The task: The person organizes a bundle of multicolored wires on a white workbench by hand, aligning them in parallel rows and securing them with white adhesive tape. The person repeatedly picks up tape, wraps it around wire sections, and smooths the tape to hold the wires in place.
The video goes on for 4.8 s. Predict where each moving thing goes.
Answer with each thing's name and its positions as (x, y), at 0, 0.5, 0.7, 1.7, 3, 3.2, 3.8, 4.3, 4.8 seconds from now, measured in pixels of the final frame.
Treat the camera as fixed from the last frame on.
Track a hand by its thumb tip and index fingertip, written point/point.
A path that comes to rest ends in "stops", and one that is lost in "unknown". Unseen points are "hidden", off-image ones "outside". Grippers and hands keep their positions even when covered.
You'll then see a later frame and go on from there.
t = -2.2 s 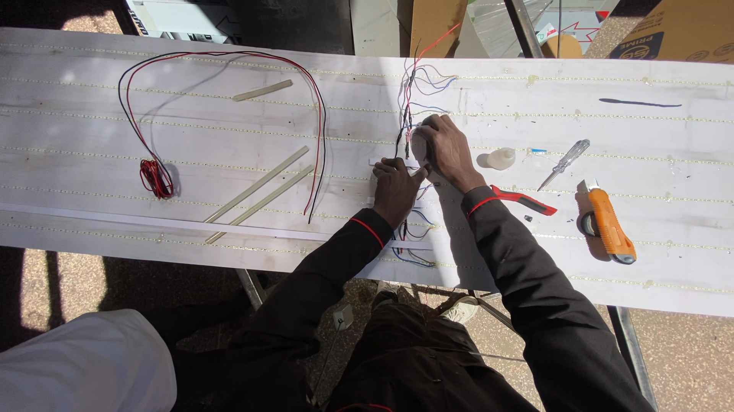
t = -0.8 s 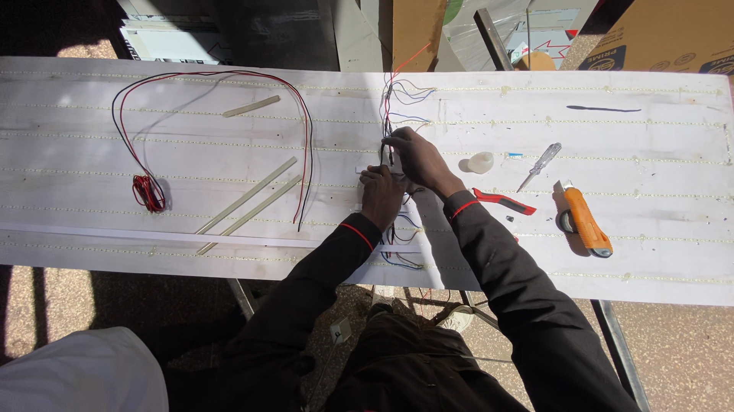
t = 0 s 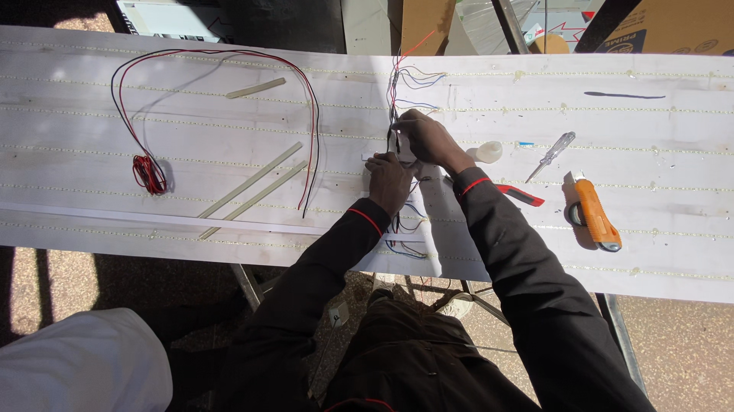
short white tape piece: (370, 161) (394, 160) (393, 161) (395, 157) stops
left hand: (410, 173)/(413, 167) (406, 172)/(420, 160) (402, 174)/(419, 161) (395, 168)/(417, 153) (397, 167)/(416, 152) (394, 169)/(406, 150) (359, 168)/(369, 140) (365, 168)/(380, 135) (371, 172)/(378, 149)
right hand: (411, 134)/(395, 132) (440, 157)/(432, 156) (441, 168)/(434, 165) (443, 174)/(433, 165) (444, 179)/(431, 161) (442, 175)/(430, 162) stops

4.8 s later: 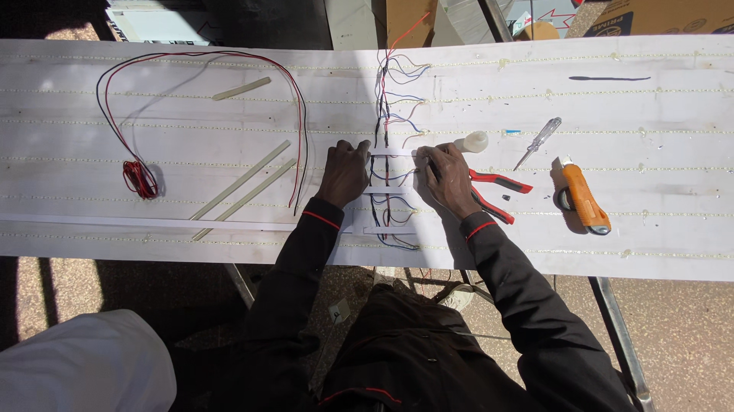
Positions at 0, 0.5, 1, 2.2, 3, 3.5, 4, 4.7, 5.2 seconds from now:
left hand: (361, 168)/(368, 145) (385, 193)/(379, 147) (391, 190)/(380, 143) (392, 190)/(385, 147) (391, 187)/(383, 142) stops
right hand: (428, 164)/(419, 153) (429, 166)/(419, 155) (428, 165)/(420, 155) (421, 196)/(406, 192) (421, 202)/(403, 198) (434, 196)/(429, 190) (430, 186)/(432, 190) (454, 194)/(455, 198) (413, 189)/(406, 186)

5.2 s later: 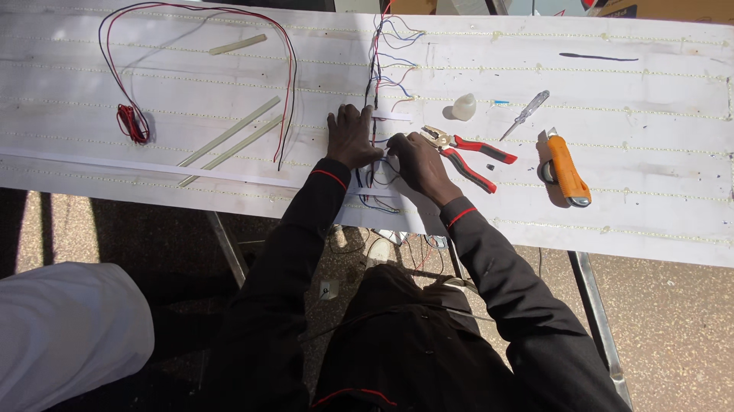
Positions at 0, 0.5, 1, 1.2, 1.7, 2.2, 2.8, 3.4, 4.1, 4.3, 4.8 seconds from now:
left hand: (379, 153)/(371, 110) (383, 156)/(370, 113) (378, 152)/(375, 109) (376, 154)/(373, 108) (377, 155)/(369, 110) (375, 153)/(366, 110) (375, 152)/(372, 110) (377, 154)/(373, 113) (375, 91)/(375, 79) stops
right hand: (399, 153)/(392, 150) (401, 158)/(395, 155) (402, 156)/(395, 154) (401, 156)/(395, 152) (389, 144)/(393, 145) (390, 147)/(395, 143) (398, 152)/(392, 152) (460, 131)/(460, 124) (389, 103)/(376, 94) (391, 104)/(379, 96) (393, 109)/(378, 98)

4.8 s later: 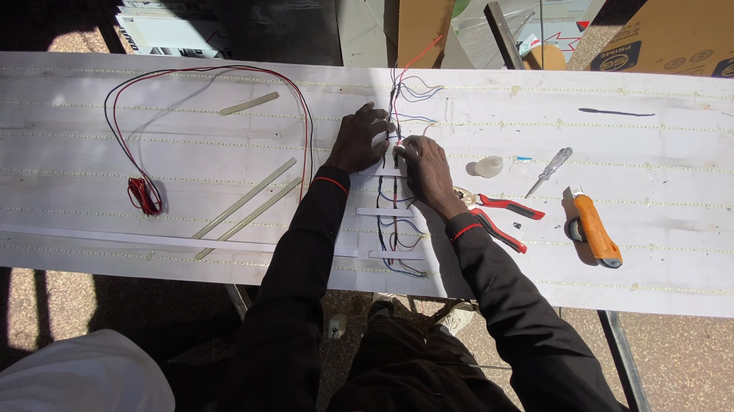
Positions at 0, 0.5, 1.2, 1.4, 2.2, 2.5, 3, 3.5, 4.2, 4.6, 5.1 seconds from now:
left hand: (388, 145)/(392, 132) (390, 147)/(395, 120) (390, 147)/(392, 122) (390, 147)/(395, 115) (390, 146)/(389, 129) (397, 133)/(390, 128) (404, 146)/(392, 129) (406, 143)/(401, 115) (406, 143)/(401, 129) (403, 141)/(402, 122) (406, 142)/(403, 123)
right hand: (410, 165)/(395, 154) (413, 159)/(395, 142) (410, 153)/(394, 138) (406, 143)/(392, 134) (405, 123)/(406, 121) (405, 124)/(406, 122) (418, 122)/(414, 112) (421, 130)/(414, 120) (405, 109)/(403, 107) (411, 120)/(410, 116) (412, 126)/(408, 116)

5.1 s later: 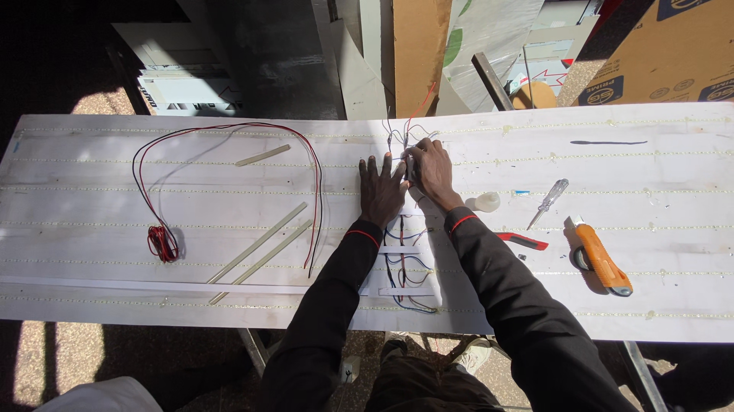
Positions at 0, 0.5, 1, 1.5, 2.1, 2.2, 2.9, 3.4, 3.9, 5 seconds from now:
long white tape strip: (172, 285) (172, 285) (172, 285) (172, 285) (172, 285) (172, 285) (172, 285) (172, 285) (172, 285) (244, 249)
left hand: (407, 182)/(404, 164) (406, 182)/(403, 166) (404, 183)/(403, 162) (403, 185)/(404, 159) (408, 185)/(405, 164) (408, 185)/(406, 166) (407, 184)/(403, 162) (406, 183)/(401, 161) (345, 198)/(344, 187) (365, 233)/(368, 232)
right hand: (412, 165)/(408, 157) (411, 185)/(405, 160) (420, 198)/(408, 165) (417, 207)/(406, 172) (418, 203)/(408, 172) (418, 202)/(408, 173) (432, 210)/(430, 196) (579, 168)/(533, 124) (419, 208)/(409, 196) (422, 240)/(413, 233)

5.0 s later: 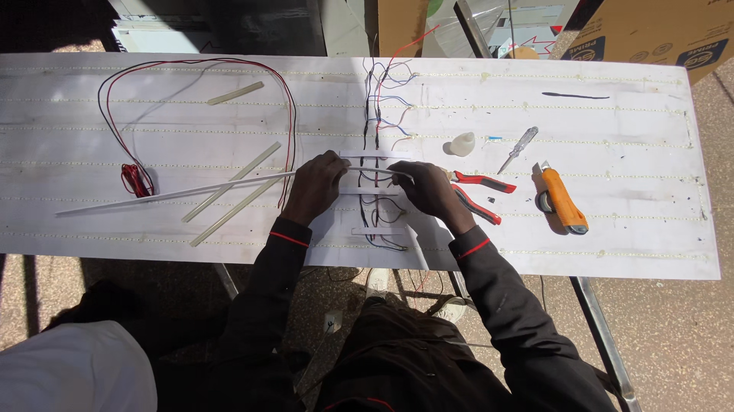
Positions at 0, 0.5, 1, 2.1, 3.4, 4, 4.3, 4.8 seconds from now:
long white tape strip: (224, 185) (223, 185) (214, 192) (199, 193) stops
short white tape piece: hidden hidden (357, 158) (367, 121) (379, 127) (369, 124) stops
left hand: (344, 171)/(347, 170) (350, 168)/(346, 167) (352, 152)/(349, 155) (350, 114)/(352, 109) (371, 130)/(375, 126) (365, 132)/(361, 93) (367, 132)/(364, 92) (368, 134)/(367, 103)
right hand: (399, 178)/(391, 172) (387, 173)/(377, 167) (366, 178)/(361, 159) (392, 125)/(386, 115) (395, 123)/(380, 119) (385, 135)/(378, 119) stops

